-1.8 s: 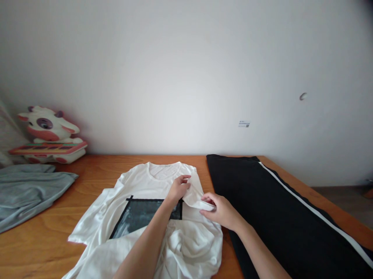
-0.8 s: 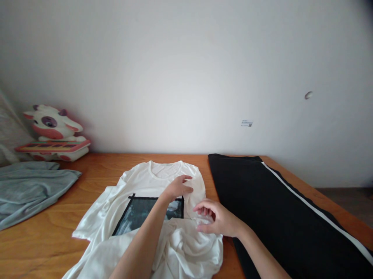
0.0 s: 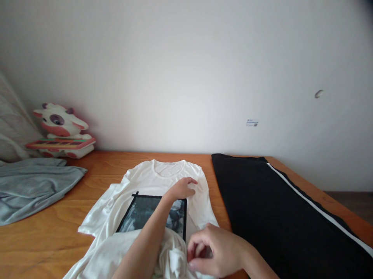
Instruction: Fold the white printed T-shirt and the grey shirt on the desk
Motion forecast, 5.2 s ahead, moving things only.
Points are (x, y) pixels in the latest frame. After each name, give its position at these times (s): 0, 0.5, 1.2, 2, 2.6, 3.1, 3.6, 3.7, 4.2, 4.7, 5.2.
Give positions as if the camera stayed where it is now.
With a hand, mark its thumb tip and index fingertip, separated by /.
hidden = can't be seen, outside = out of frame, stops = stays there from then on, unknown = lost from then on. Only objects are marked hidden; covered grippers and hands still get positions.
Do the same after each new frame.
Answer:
left hand: (192, 193)/(197, 185) (191, 200)/(191, 181) (177, 191)/(188, 186) (181, 197)/(184, 186) (176, 198)/(183, 188) (201, 187)/(201, 182) (199, 169)/(201, 169) (198, 169)/(202, 170) (195, 186)/(194, 181) (181, 188)/(182, 187) (182, 193)/(188, 188)
right hand: (194, 275)/(189, 266) (213, 244)/(212, 225) (226, 238)/(217, 228) (210, 239)/(205, 228) (214, 237)/(207, 230) (223, 236)/(215, 223) (221, 240)/(215, 229) (220, 240)/(214, 231) (211, 245)/(212, 228) (207, 230)/(209, 232) (208, 240)/(210, 230)

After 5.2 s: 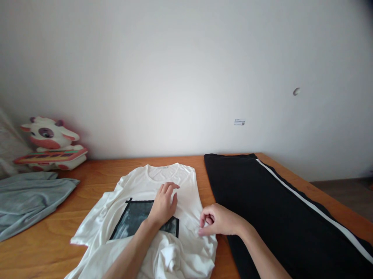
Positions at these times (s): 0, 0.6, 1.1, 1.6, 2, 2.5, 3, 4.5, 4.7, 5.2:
left hand: (174, 195)/(180, 189) (185, 205)/(189, 198) (187, 204)/(195, 195) (194, 217)/(195, 197) (199, 225)/(197, 197) (197, 227)/(183, 192) (187, 211)/(183, 192) (141, 196)/(147, 189) (128, 188)/(133, 181) (113, 192)/(119, 185)
right hand: (199, 238)/(202, 228) (193, 231)/(194, 228) (198, 239)/(192, 238) (196, 202)/(191, 193) (186, 182)/(186, 177) (187, 182)/(191, 175) (184, 184)/(186, 178) (164, 190)/(171, 181) (161, 194)/(169, 183) (162, 193)/(169, 182)

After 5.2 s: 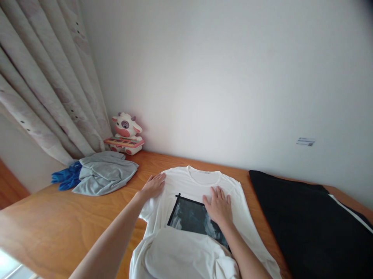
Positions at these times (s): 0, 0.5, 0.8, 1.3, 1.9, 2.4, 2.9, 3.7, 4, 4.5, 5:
left hand: (163, 182)/(166, 177) (170, 190)/(172, 179) (160, 188)/(165, 181) (172, 183)/(169, 175) (181, 176)/(179, 169) (156, 195)/(155, 182) (151, 194)/(150, 183) (142, 188)/(139, 187) (143, 188)/(140, 190) (164, 208)/(165, 188) (145, 212)/(147, 209)

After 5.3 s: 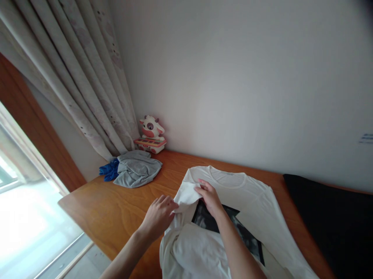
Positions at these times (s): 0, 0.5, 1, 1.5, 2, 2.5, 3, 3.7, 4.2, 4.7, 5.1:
white printed T-shirt: (223, 228) (223, 228) (223, 229) (223, 227) (224, 227) (226, 225) (226, 224) (227, 217) (227, 213) stops
left hand: (171, 212)/(178, 210) (187, 215)/(183, 203) (173, 217)/(181, 212) (186, 218)/(185, 210) (191, 209)/(188, 211) (201, 180)/(196, 173) (204, 180)/(200, 172) (210, 175)/(205, 167) (211, 170)/(206, 163) (212, 172)/(206, 165) (213, 176)/(214, 173)
right hand: (196, 188)/(196, 180) (199, 189)/(200, 180) (200, 188)/(200, 180) (208, 187)/(206, 180) (214, 188)/(211, 183) (214, 192)/(212, 188) (233, 181)/(232, 180) (251, 185)/(257, 179) unknown

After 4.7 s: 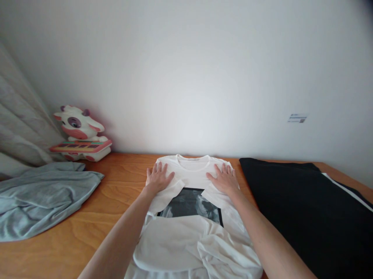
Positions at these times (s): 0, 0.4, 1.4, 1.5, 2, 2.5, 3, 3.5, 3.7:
white printed T-shirt: (191, 215) (190, 219) (193, 222) (194, 221) (196, 226) (195, 235) (191, 238) (194, 245) (195, 243)
left hand: (172, 173)/(166, 165) (172, 180)/(173, 175) (177, 196)/(177, 184) (176, 196)/(178, 190) (145, 272)/(147, 244) (143, 262)/(142, 250) (132, 275)/(140, 268) outside outside/(143, 255)
right hand: (208, 174)/(216, 166) (210, 171)/(216, 167) (216, 271)/(215, 235) (216, 270)/(215, 234) (226, 263)/(221, 256) outside/(252, 269) (233, 275)/(248, 267) outside/(247, 259) (257, 278)/(247, 262)

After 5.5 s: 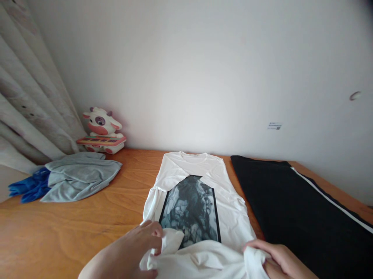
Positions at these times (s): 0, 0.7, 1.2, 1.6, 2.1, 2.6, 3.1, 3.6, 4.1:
left hand: (146, 274)/(160, 259) (164, 278)/(173, 242) (108, 204)/(111, 206) (133, 198)/(130, 203) (123, 208)/(120, 212) (138, 210)/(138, 210) (136, 215)/(138, 208) (125, 210)/(127, 210) (134, 224)/(137, 218)

